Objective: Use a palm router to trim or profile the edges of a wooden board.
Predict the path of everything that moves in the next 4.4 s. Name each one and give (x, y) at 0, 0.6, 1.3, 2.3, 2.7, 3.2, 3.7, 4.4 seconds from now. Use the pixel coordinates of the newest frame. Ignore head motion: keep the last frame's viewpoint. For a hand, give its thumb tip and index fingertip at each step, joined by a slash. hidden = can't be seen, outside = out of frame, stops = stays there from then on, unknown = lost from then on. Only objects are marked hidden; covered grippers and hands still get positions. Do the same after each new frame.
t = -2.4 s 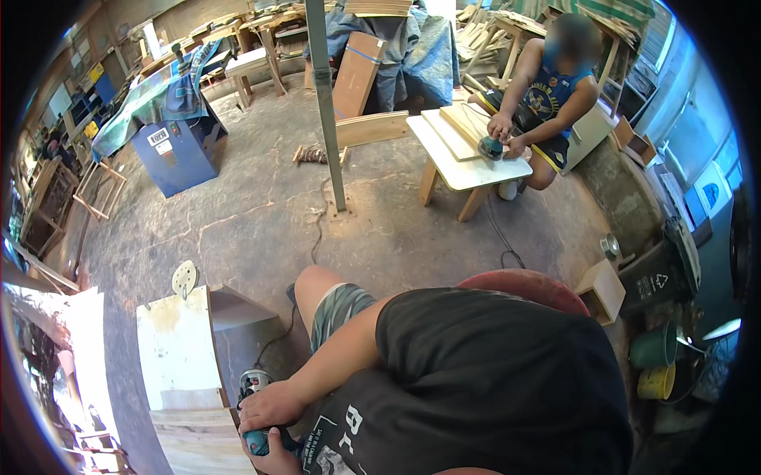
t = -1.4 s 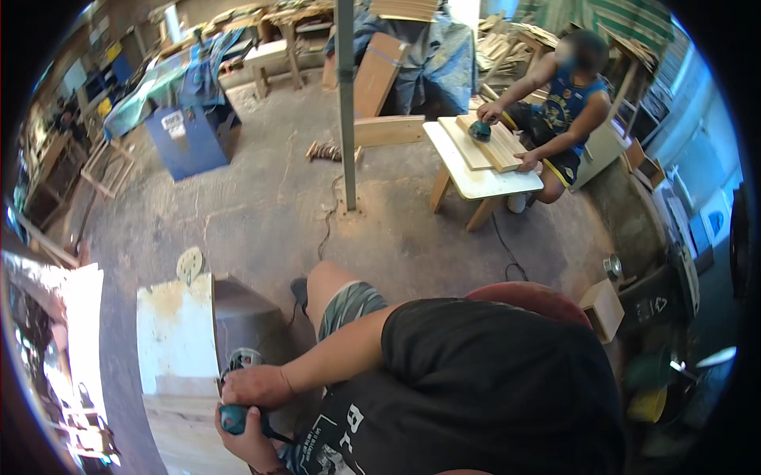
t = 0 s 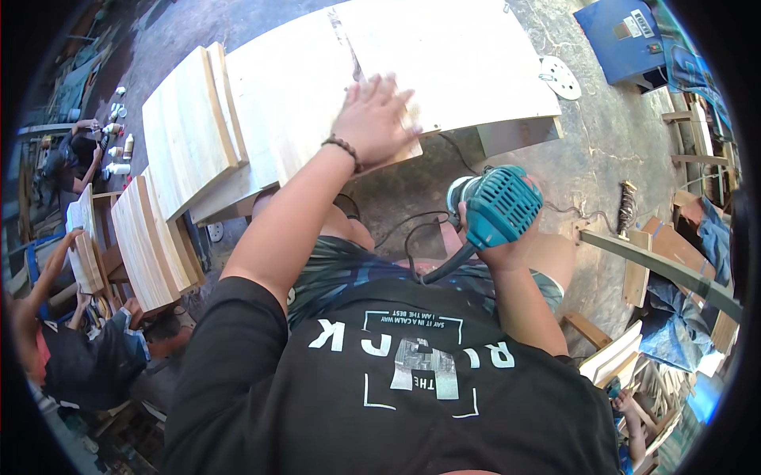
teal palm router: (493, 205) (524, 165) (483, 197) (545, 228) (539, 245) (481, 196) (446, 202) (455, 213)
wooden board with dark streak: (327, 101) (332, 94) (321, 120) (314, 82) (318, 80) (327, 89) (322, 94) hidden
left hand: (417, 126)/(409, 90) (358, 49)/(334, 23) (360, 226)/(348, 203) (393, 122)/(387, 81) (328, 72)/(298, 50) (376, 160)/(354, 117) (383, 187)/(368, 143) unknown
right hand: (459, 209)/(516, 174) (484, 181)/(511, 133) (443, 213)/(485, 175) (495, 250)/(597, 194) (492, 265)/(587, 211) (444, 213)/(507, 161) (417, 222)/(465, 168) (423, 231)/(478, 182)

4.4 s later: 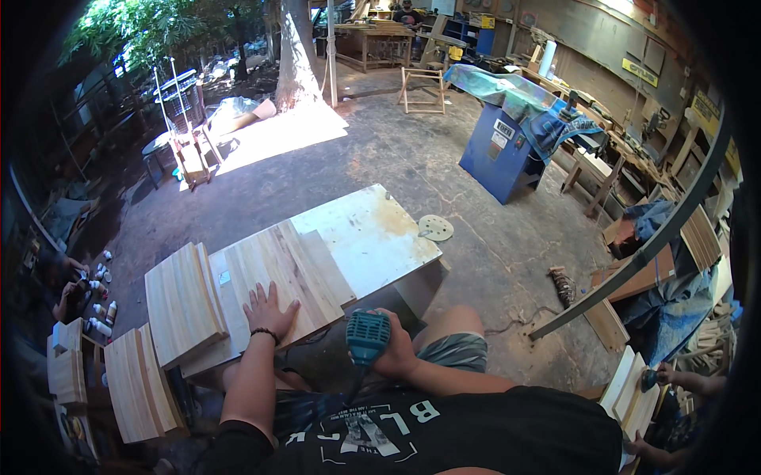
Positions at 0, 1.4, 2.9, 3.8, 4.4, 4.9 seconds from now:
teal palm router: (366, 336) (365, 331) (351, 275) (379, 240) (368, 279) (367, 282)
right hand: (350, 354)/(374, 312) (350, 349)/(371, 307) (341, 298)/(359, 254) (362, 258)/(366, 253) (354, 299)/(350, 278) (357, 306)/(347, 280)

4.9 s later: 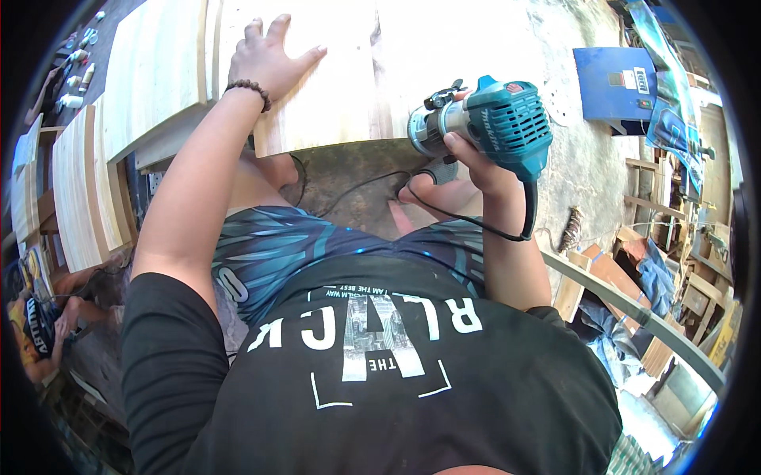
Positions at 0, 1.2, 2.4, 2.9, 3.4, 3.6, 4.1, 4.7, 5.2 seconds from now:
teal palm router: (487, 122) (468, 54) outside outside (491, 10) (483, 48) (473, 69) (476, 104) (558, 162)
wooden board with dark streak: (333, 69) (336, 76) (336, 47) (337, 46) (337, 59) (339, 63) (339, 76) (338, 82) (326, 62)
left hand: (318, 53)/(284, 14) (320, 59)/(289, 14) (322, 67)/(288, 19) (322, 65)/(288, 18) (322, 59)/(287, 16) (321, 56)/(288, 13) (322, 53)/(286, 10) (323, 51)/(285, 9) (309, 70)/(272, 33)
right hand: (448, 139)/(462, 100) (429, 67)/(440, 36) outside outside (455, 8)/outside (440, 54)/(451, 28) (434, 75)/(444, 56) (430, 115)/(440, 86) (527, 147)/(545, 137)

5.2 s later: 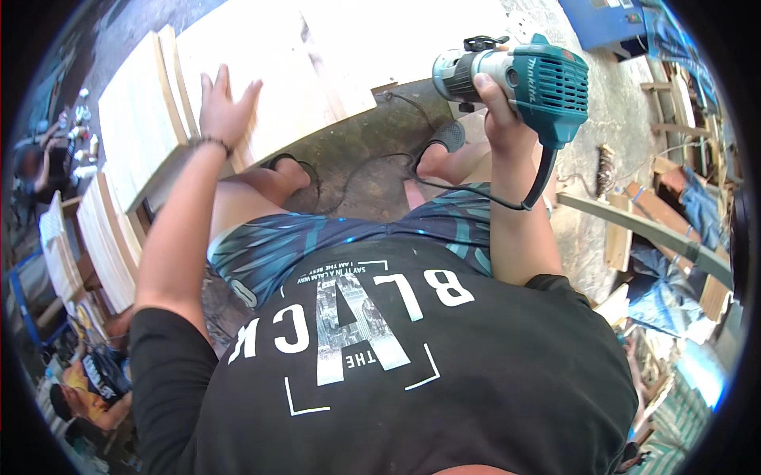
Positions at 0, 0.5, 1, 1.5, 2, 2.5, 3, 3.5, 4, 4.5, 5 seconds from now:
teal palm router: (521, 83) (552, 103) (552, 105) (530, 69) (508, 50) (497, 36) outside outside outside outside (471, 3)
wooden board with dark streak: (276, 74) (339, 63) (340, 49) (337, 55) (333, 59) (328, 60) (331, 64) (327, 62) (334, 55) (333, 58) (333, 62)
left hand: (263, 86)/(223, 67) (380, 159)/(349, 116) (409, 125)/(438, 70) (299, 84)/(273, 45) (280, 86)/(239, 57) (285, 91)/(244, 52) (280, 93)/(246, 50) (285, 96)/(246, 53) (283, 97)/(245, 54) (282, 91)/(242, 53) (283, 87)/(242, 51)
right hand: (479, 79)/(495, 60) (526, 93)/(546, 77) (523, 98)/(548, 79) (497, 76)/(512, 45) (475, 62)/(483, 33) (467, 50)/(473, 20) (442, 6)/outside outside outside outside (438, 14)/outside

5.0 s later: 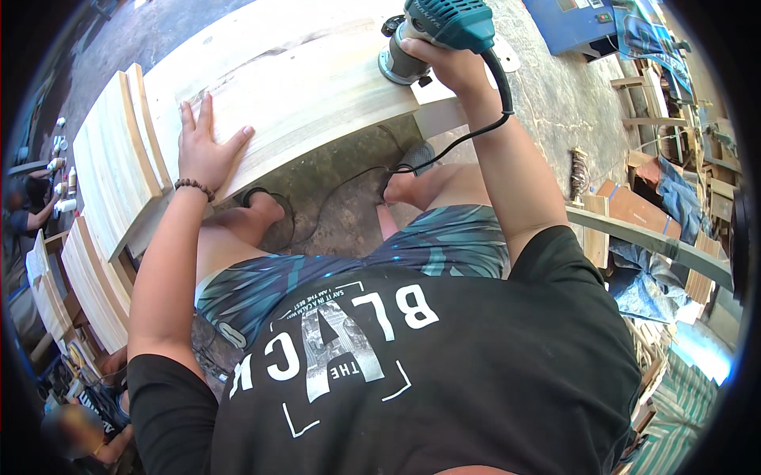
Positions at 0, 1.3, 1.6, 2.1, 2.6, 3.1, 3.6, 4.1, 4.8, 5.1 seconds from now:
teal palm router: (434, 33) (515, 142) (509, 131) (480, 141) (428, 188) (417, 184) (404, 177) (398, 134) (386, 37) outside
wooden board with dark streak: (297, 101) (306, 86) (295, 119) (292, 109) (287, 121) (290, 120) (295, 131) (298, 132) (293, 111) (288, 108)
left hand: (249, 132)/(206, 95) (407, 115)/(422, 94) (371, 24)/(366, 17) (279, 97)/(258, 61) (286, 205)/(263, 149) (281, 206)/(267, 140) (287, 206)/(273, 137) (278, 208)/(273, 139) (275, 216)/(271, 143) (276, 216)/(271, 146)
right hand: (400, 48)/(404, 26) (490, 134)/(508, 118) (481, 124)/(495, 110) (445, 155)/(464, 115) (392, 213)/(393, 168) (380, 210)/(379, 163) (357, 206)/(361, 173) (355, 162)/(354, 115) (346, 66)/(353, 37) (345, 12)/outside

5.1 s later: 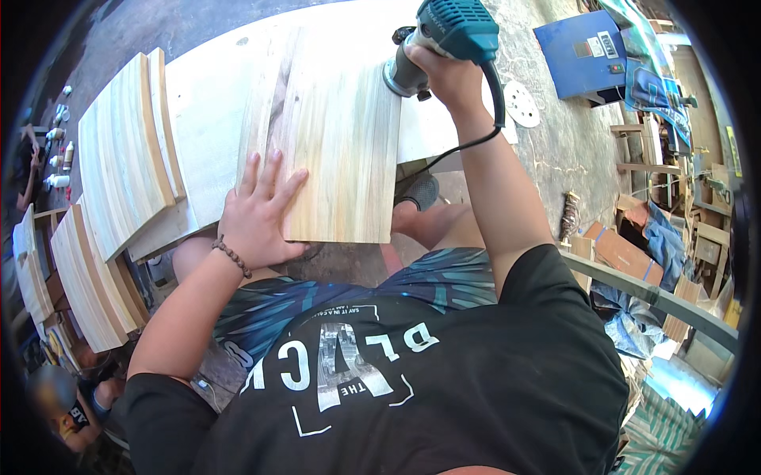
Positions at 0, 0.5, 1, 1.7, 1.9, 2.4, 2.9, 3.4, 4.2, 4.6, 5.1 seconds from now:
teal palm router: (440, 42) outside (536, 96) (531, 211) (525, 206) (518, 166) (440, 78) (427, 87) (513, 204) (496, 201) (502, 222)
wooden board with dark streak: (323, 137) (325, 124) (318, 114) (293, 98) (297, 100) (319, 108) (313, 111) (317, 111) (339, 102) (346, 110) (346, 110)
left hand: (296, 244)/(302, 174) (297, 243)/(301, 173) (316, 219)/(291, 148) (349, 152)/(363, 102) (366, 150)/(383, 109) (348, 156)/(343, 113) (306, 155)/(275, 113) (307, 152)/(275, 111) (389, 167)/(395, 143) (510, 210)/(504, 159) (503, 236)/(512, 202)
right hand: (403, 52)/(413, 39) outside (508, 94)/(508, 85) (503, 220)/(542, 205) (501, 217)/(536, 194) (482, 163)/(488, 151) (404, 95)/(410, 76) (390, 108)/(402, 83) (513, 216)/(490, 197) (470, 204)/(502, 180) (485, 213)/(505, 192)

